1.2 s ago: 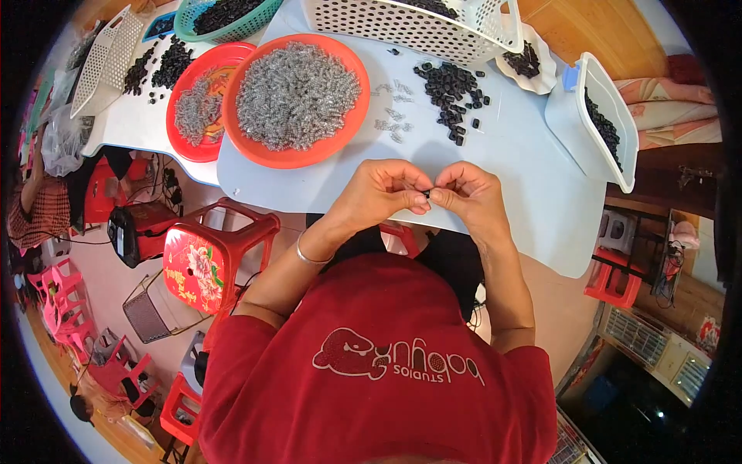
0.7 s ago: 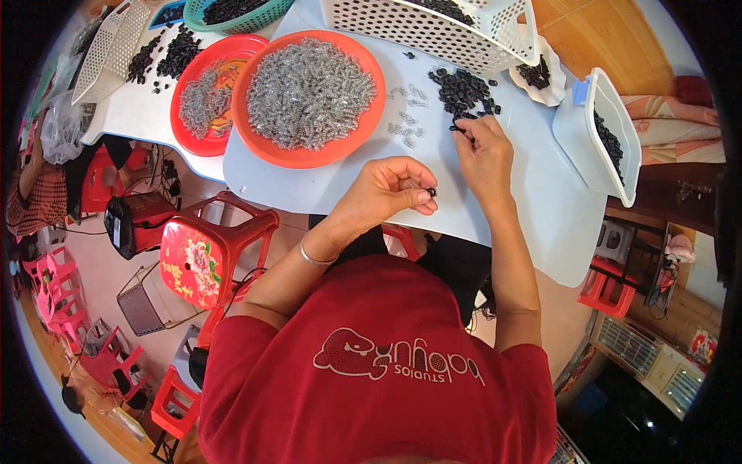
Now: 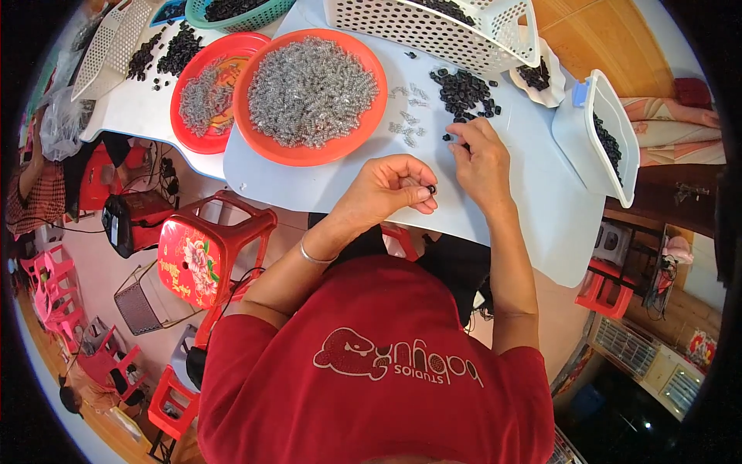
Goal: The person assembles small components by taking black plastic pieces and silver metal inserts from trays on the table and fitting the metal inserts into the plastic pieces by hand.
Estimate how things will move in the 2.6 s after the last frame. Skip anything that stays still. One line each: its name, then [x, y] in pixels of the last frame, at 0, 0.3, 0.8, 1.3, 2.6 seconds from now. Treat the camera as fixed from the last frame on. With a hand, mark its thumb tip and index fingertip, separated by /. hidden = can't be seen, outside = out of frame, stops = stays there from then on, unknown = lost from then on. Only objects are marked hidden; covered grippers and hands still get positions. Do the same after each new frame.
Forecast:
small black plastic piece: [446, 137] [445, 137] [442, 169] [440, 177] [435, 193]
right hand: [458, 148]/[455, 134] [455, 144]/[451, 132] [450, 171]/[441, 166] [447, 176]/[442, 171] [447, 190]/[446, 189]

